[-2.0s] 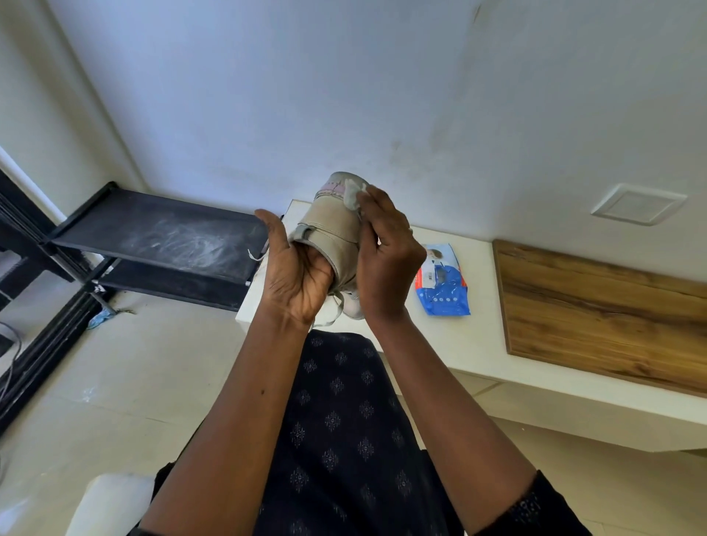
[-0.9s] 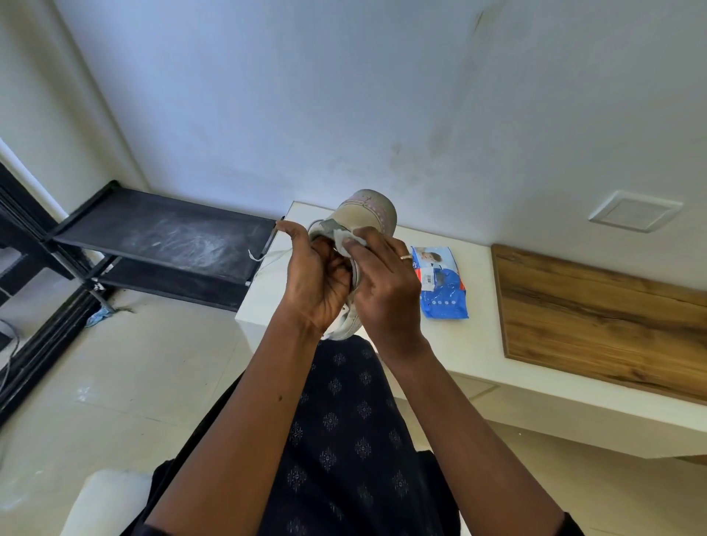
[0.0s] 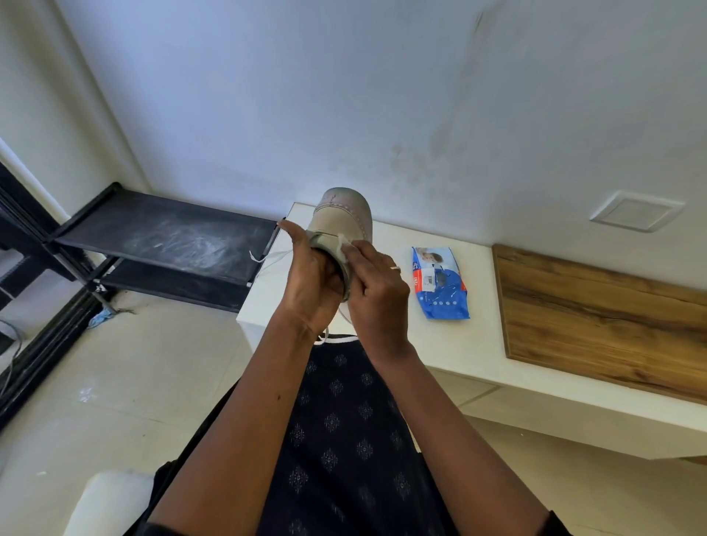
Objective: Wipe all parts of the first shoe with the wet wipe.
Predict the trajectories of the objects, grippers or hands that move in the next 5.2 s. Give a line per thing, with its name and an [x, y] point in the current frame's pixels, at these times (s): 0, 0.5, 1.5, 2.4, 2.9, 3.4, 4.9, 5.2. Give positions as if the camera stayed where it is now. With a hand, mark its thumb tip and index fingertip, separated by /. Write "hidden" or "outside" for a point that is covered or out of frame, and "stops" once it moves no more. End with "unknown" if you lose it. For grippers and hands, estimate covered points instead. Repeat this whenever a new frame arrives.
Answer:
beige sneaker with pink trim: [337, 227] [327, 233] [337, 241] [339, 240] [340, 244] [334, 246] [320, 249] [336, 249]
white wet wipe: [344, 243] [353, 252] [350, 256] [363, 238] [371, 245] [343, 240] [329, 212] [377, 233]
left hand: [290, 220]/[367, 236] [300, 222]/[347, 228] [279, 232]/[327, 224] [285, 242]/[326, 230] [299, 249]/[334, 241] [285, 246]/[328, 234] [277, 248]/[327, 231] [271, 250]/[312, 231]
right hand: [354, 258]/[347, 244] [353, 265]/[350, 249] [358, 280]/[348, 258] [377, 252]/[363, 235] [381, 263]/[364, 240] [362, 263]/[341, 240] [336, 242]/[324, 223] [386, 255]/[380, 234]

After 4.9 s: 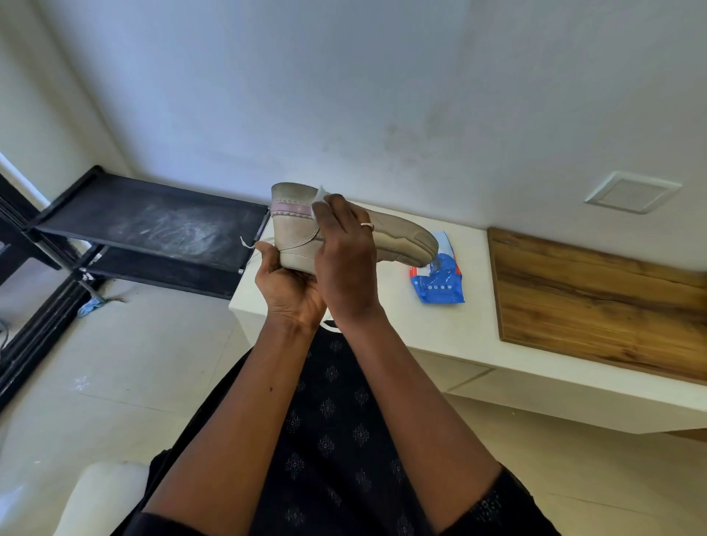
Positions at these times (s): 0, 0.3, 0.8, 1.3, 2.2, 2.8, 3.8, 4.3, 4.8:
beige sneaker with pink trim: [313, 234] [329, 234] [327, 237] [322, 237] [321, 235] [323, 229] [315, 233] [312, 243] [313, 243]
white wet wipe: [321, 196] [372, 216] [383, 216] [372, 218] [351, 222] [291, 254] [300, 254] [308, 262] [322, 253]
left hand: [268, 234]/[319, 215] [262, 236]/[305, 215] [268, 234]/[298, 214] [267, 237]/[288, 218] [266, 238]/[291, 218] [257, 244]/[299, 231] [246, 221]/[297, 212] [299, 232]/[302, 230] [297, 253]/[308, 236]
right hand: [329, 227]/[317, 207] [381, 240]/[375, 218] [390, 241]/[378, 223] [393, 247]/[376, 216] [365, 245]/[350, 219] [306, 259]/[299, 255] [325, 264]/[302, 249] [334, 269]/[314, 258] [336, 269]/[319, 253]

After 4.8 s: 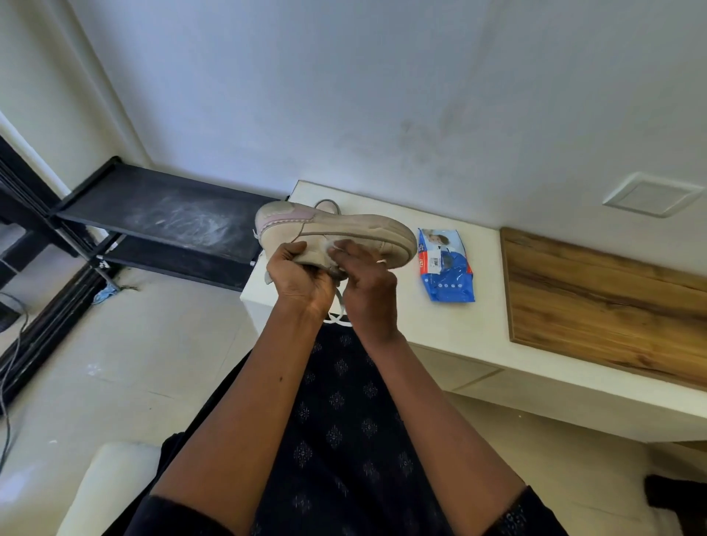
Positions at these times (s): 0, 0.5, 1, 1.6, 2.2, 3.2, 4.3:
beige sneaker with pink trim: [327, 234] [330, 233] [320, 226] [268, 226] [223, 249] [247, 245] [254, 227]
white wet wipe: [336, 245] [354, 225] [303, 250] [264, 219] [241, 230] [255, 231] [326, 194]
left hand: [311, 244]/[322, 227] [291, 239]/[312, 213] [296, 232]/[311, 222] [270, 261]/[267, 242] [224, 280]/[223, 263] [246, 282]/[242, 273] [257, 266]/[239, 261]
right hand: [349, 262]/[332, 245] [379, 252]/[357, 222] [315, 256]/[307, 244] [272, 242]/[269, 227] [259, 251]/[247, 236] [276, 246]/[263, 230] [336, 215]/[329, 198]

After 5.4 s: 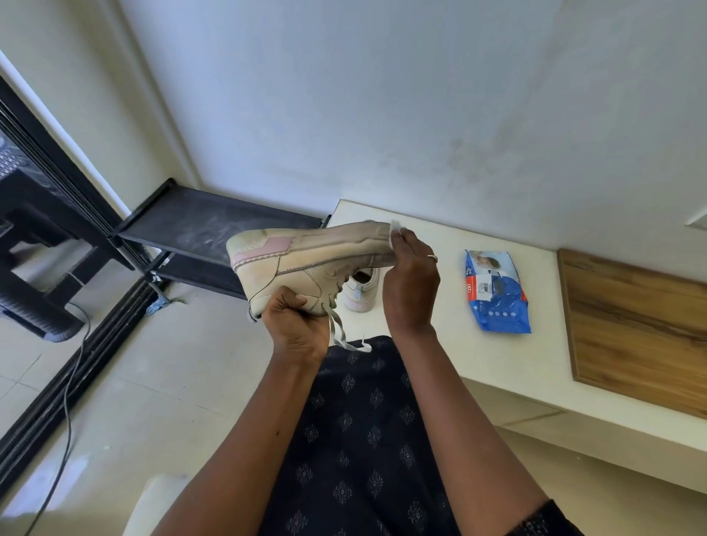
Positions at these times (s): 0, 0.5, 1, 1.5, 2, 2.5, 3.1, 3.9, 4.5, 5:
beige sneaker with pink trim: [317, 263] [313, 261] [323, 260] [326, 254] [315, 258] [333, 263] [338, 257] stops
white wet wipe: [394, 230] [322, 245] [352, 237] [378, 227] [321, 244] [395, 235] [334, 274] [353, 254] [342, 244] [378, 233]
left hand: [306, 302]/[297, 295] [309, 300]/[304, 293] [314, 285]/[314, 240] [313, 282]/[310, 234] [318, 291]/[318, 287] [326, 290]/[322, 249] [303, 259]/[327, 245] [299, 252]/[325, 237] [300, 258]/[331, 243] [301, 251]/[326, 235]
right hand: [404, 253]/[391, 233] [336, 266]/[328, 247] [362, 260]/[352, 238] [399, 249]/[383, 228] [341, 271]/[325, 250] [404, 251]/[392, 234] [355, 272]/[339, 264] [376, 263]/[361, 244] [352, 261]/[348, 247] [386, 253]/[378, 231]

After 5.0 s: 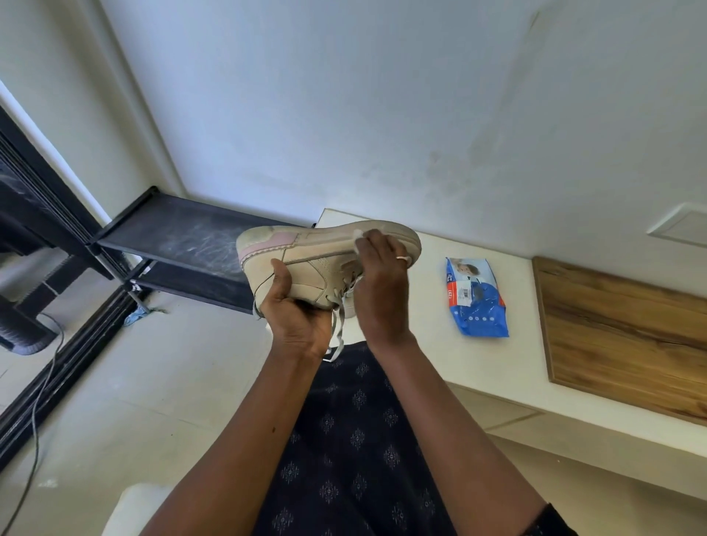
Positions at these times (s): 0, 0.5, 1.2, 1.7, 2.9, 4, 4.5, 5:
beige sneaker with pink trim: [320, 262] [324, 263] [318, 264] [331, 263] [316, 262] [303, 263] [310, 263] [296, 269]
white wet wipe: [359, 236] [386, 234] [327, 236] [399, 238] [395, 230] [322, 241] [387, 231] [335, 241]
left hand: [285, 253]/[309, 239] [282, 257]/[307, 242] [292, 263]/[315, 246] [299, 260]/[315, 247] [276, 262]/[293, 242] [270, 266]/[281, 251] [269, 268]/[276, 257] [259, 275]/[269, 260]
right hand: [367, 256]/[359, 236] [404, 255]/[388, 231] [352, 260]/[328, 233] [409, 254]/[399, 238] [403, 257]/[397, 228] [340, 262]/[326, 245] [397, 254]/[388, 229] [354, 258]/[339, 241]

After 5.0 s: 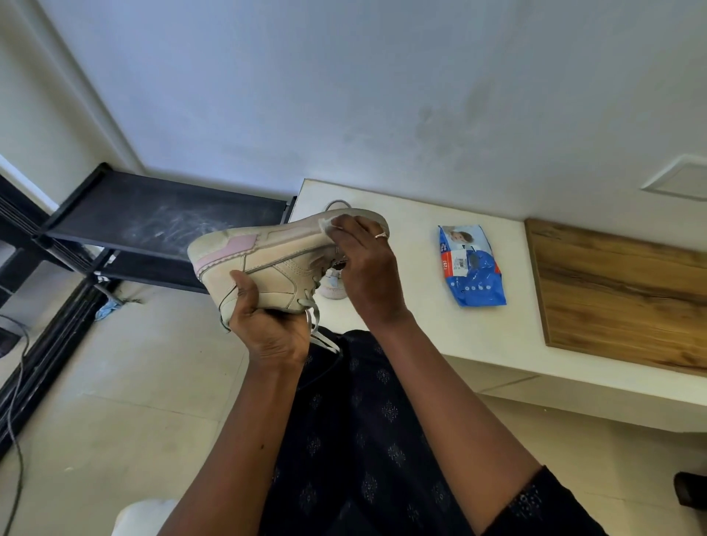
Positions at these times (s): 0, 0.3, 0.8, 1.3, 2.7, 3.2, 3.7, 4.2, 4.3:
beige sneaker with pink trim: [285, 260] [294, 254] [292, 253] [297, 250] [326, 197] [325, 188] [329, 179] [329, 185] [329, 187]
white wet wipe: [327, 224] [381, 211] [326, 229] [313, 240] [353, 176] [349, 155] [349, 151] [340, 157] [350, 158]
left hand: [242, 271]/[251, 251] [243, 266]/[255, 248] [246, 261]/[263, 246] [252, 262]/[276, 241] [281, 202]/[302, 191] [278, 195]/[302, 194] [285, 183]/[308, 179] [285, 190]/[310, 183] [284, 192]/[307, 183]
right hand: [351, 243]/[331, 224] [389, 239]/[376, 209] [348, 254]/[331, 227] [331, 257]/[319, 236] [376, 188]/[361, 174] [374, 166]/[359, 153] [376, 154]/[358, 152] [364, 156]/[346, 163] [379, 162]/[360, 155]

